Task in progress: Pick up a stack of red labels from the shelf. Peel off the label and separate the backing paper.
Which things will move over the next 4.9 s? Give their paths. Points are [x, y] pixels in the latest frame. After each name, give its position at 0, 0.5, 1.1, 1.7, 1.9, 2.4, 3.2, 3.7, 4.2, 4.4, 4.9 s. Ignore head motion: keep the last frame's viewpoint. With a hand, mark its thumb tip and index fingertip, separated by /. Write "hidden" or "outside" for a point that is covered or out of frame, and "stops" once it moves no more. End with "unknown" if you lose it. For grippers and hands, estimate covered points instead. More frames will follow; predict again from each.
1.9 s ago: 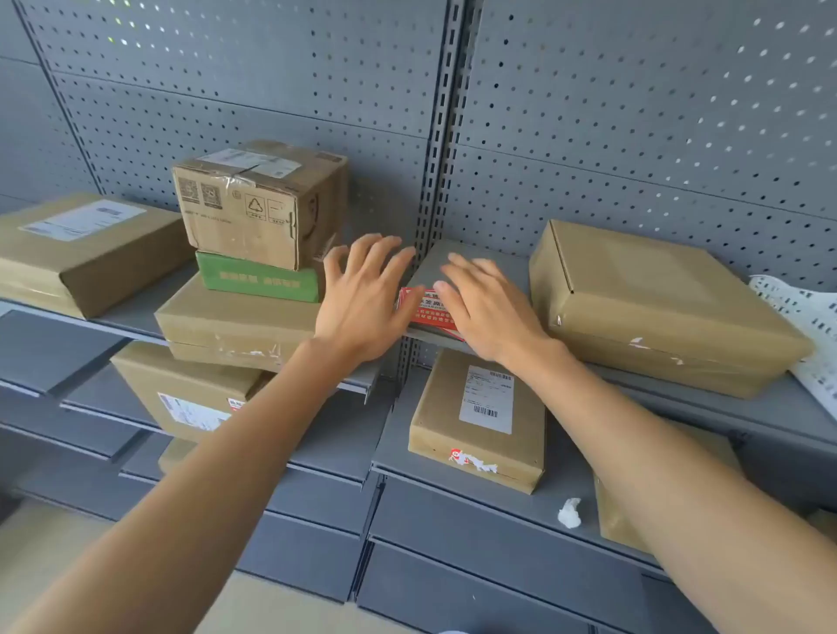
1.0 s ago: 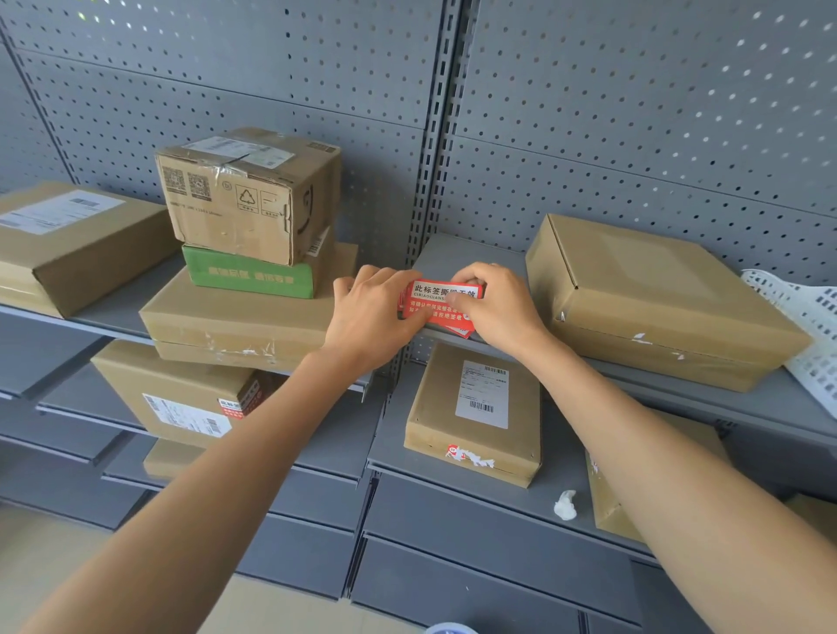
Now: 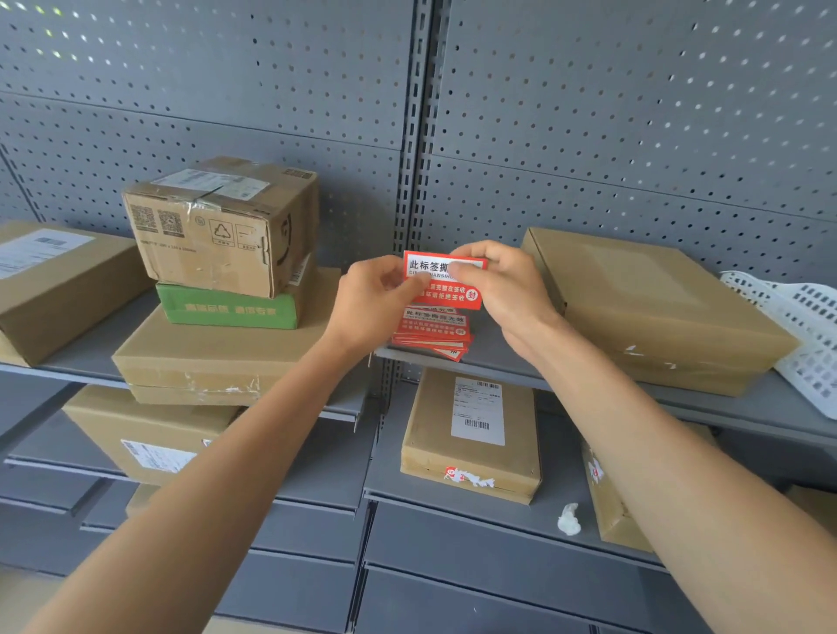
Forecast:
red and white seal label: [443, 280] [564, 175] [751, 164] outside outside outside outside [820, 201] [817, 200] [810, 206] [802, 207]
left hand: [426, 269]/[425, 274] [537, 173]/[537, 194] [710, 167]/[715, 184] [779, 150]/[742, 118] outside outside [826, 190]/outside [812, 192]/[814, 200] [808, 192]/[818, 197] [802, 196]/[810, 196] [793, 192]/[794, 203]
right hand: [452, 264]/[451, 260] [611, 185]/[601, 186] [805, 210]/[784, 215] outside outside outside outside/[822, 204] [817, 204]/[806, 212] [828, 196]/[812, 211] [818, 201]/[812, 210] [804, 211]/[806, 216]

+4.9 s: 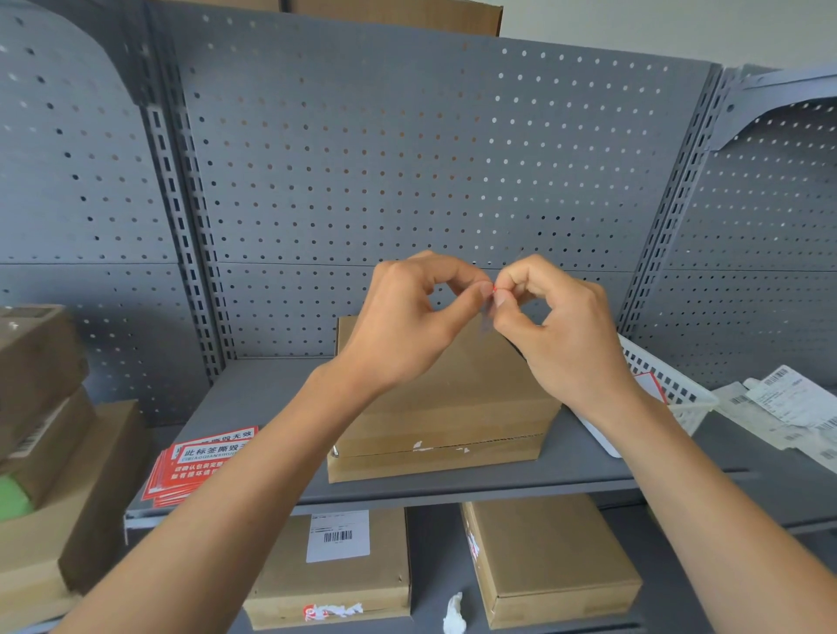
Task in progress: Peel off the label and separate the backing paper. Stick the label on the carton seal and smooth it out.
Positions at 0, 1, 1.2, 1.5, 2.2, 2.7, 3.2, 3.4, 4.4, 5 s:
red and white seal label: [489, 301] [425, 251] [419, 254] [408, 263] [520, 301] [514, 300] [468, 286] [467, 294] [461, 379] [464, 446]
white backing paper with red border: hidden [510, 264] [522, 268] [606, 283] [644, 390] stops
left hand: [483, 286]/[489, 295] [370, 246]/[385, 260] [360, 248]/[377, 260] [378, 255]/[395, 268] [491, 288]/[501, 305] [488, 288]/[498, 304] [478, 308]/[477, 310] [479, 317]/[470, 316] [407, 370]/[414, 386] [418, 441]/[425, 455]
right hand: [499, 300]/[499, 306] [562, 292]/[550, 289] [579, 292]/[566, 289] [638, 300]/[620, 297] [657, 377]/[653, 381] [591, 316]/[579, 326] [493, 296]/[483, 313] [497, 306]/[485, 319] [508, 390]/[499, 389] [505, 458]/[501, 465]

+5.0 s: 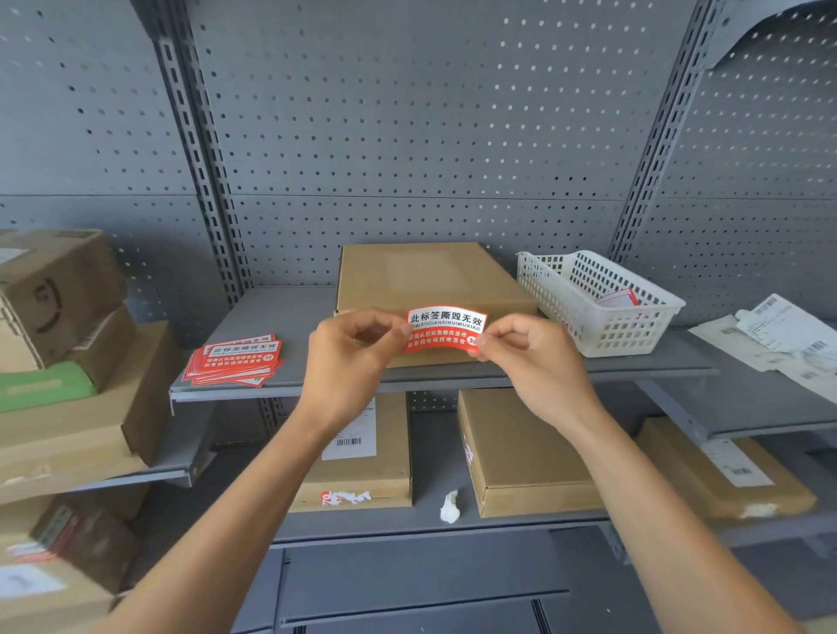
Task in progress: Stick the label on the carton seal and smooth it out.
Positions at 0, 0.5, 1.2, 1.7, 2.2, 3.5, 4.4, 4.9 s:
red and white seal label: [445, 329] [439, 348] [436, 343] [438, 341] [438, 340] [438, 313] [435, 257] [435, 260]
flat brown cardboard carton: [429, 298] [429, 298] [429, 298] [429, 298] [429, 298] [430, 282] [432, 255] [432, 258]
left hand: [405, 324]/[411, 334] [401, 342]/[406, 346] [400, 338]/[401, 341] [401, 337]/[406, 340] [402, 336]/[405, 338] [408, 297]/[373, 259] [408, 210]/[377, 211] [385, 212]/[372, 213]
right hand: [481, 341]/[477, 347] [477, 353]/[472, 361] [473, 348]/[471, 354] [473, 349]/[470, 352] [471, 346]/[469, 352] [479, 277]/[496, 257] [456, 217]/[496, 221] [478, 220]/[496, 221]

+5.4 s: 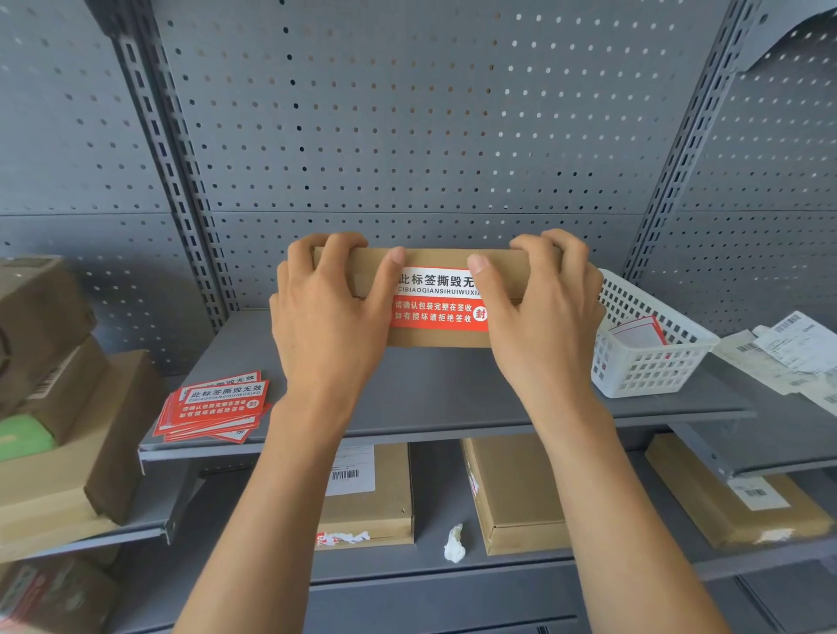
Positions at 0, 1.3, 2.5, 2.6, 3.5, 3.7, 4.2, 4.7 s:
red and white seal label: [439, 299] [440, 258] [444, 283] [439, 287] [431, 295] [433, 306] [429, 315] [421, 318]
flat brown cardboard carton: [437, 297] [435, 277] [441, 288] [436, 291] [430, 296] [430, 305] [425, 313] [420, 314]
left hand: [396, 245]/[370, 246] [374, 221]/[349, 199] [371, 282]/[346, 224] [383, 287]/[344, 224] [373, 292]/[332, 232] [382, 277]/[340, 241] [373, 280]/[347, 256] [409, 291]/[349, 250]
right hand: [480, 256]/[510, 250] [500, 231]/[522, 200] [507, 280]/[521, 214] [497, 283]/[513, 218] [518, 274]/[507, 223] [476, 265]/[508, 231] [485, 276]/[500, 243] [434, 295]/[490, 245]

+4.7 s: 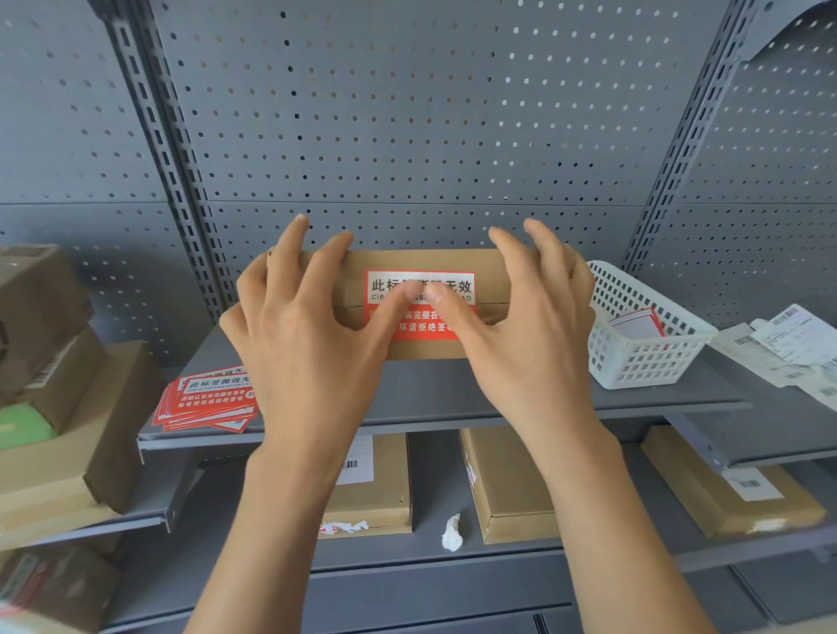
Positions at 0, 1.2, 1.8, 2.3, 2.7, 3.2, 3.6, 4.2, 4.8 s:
red and white seal label: [420, 307] [414, 301] [412, 303] [405, 318] [409, 321] [412, 334] [416, 331] [423, 306] [417, 295]
flat brown cardboard carton: [418, 303] [415, 300] [414, 301] [405, 314] [408, 317] [410, 325] [414, 324] [421, 304] [417, 294]
left hand: [408, 281]/[347, 239] [360, 313]/[349, 254] [345, 331]/[348, 258] [390, 280]/[350, 266] [332, 286]/[347, 271] [359, 284]/[352, 287] [325, 301]/[350, 283] [375, 291]/[357, 258] [409, 323]/[350, 246]
right hand: [433, 284]/[489, 235] [479, 314]/[490, 232] [476, 324]/[483, 235] [418, 283]/[474, 251] [484, 278]/[481, 254] [439, 285]/[471, 273] [499, 287]/[485, 263] [466, 286]/[498, 230] [423, 322]/[485, 221]

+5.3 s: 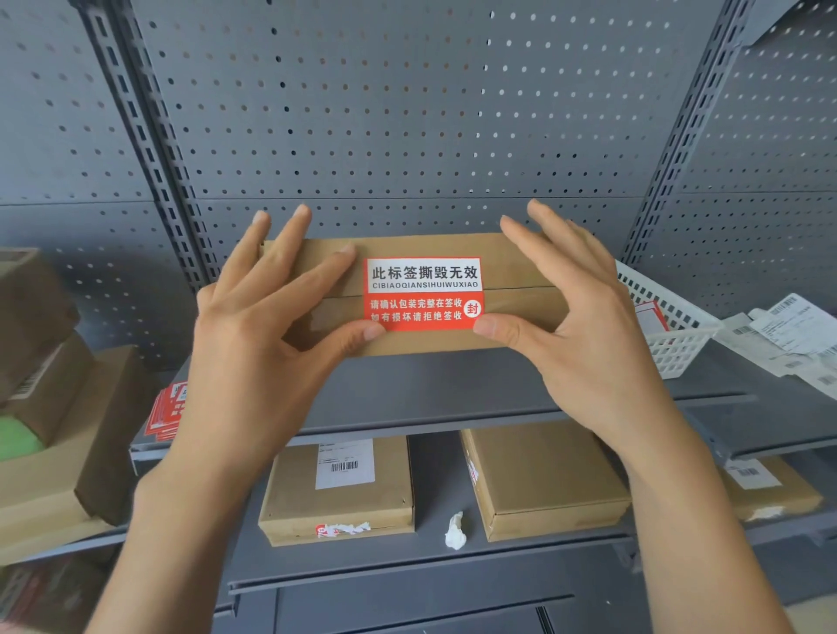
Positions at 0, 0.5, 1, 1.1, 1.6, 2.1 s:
red and white seal label: [424, 294] [426, 319] [412, 328] [412, 333] [401, 375] [401, 392]
flat brown cardboard carton: [422, 294] [423, 316] [412, 325] [412, 328] [402, 331] [397, 335]
left hand: [373, 327]/[347, 249] [402, 292]/[352, 244] [331, 287]/[336, 261] [324, 294]/[334, 267] [339, 356]/[337, 324] [351, 381]/[344, 347]
right hand: [472, 316]/[505, 215] [456, 275]/[502, 225] [502, 282]/[491, 249] [514, 289]/[494, 254] [501, 347]/[477, 313] [493, 371]/[469, 336]

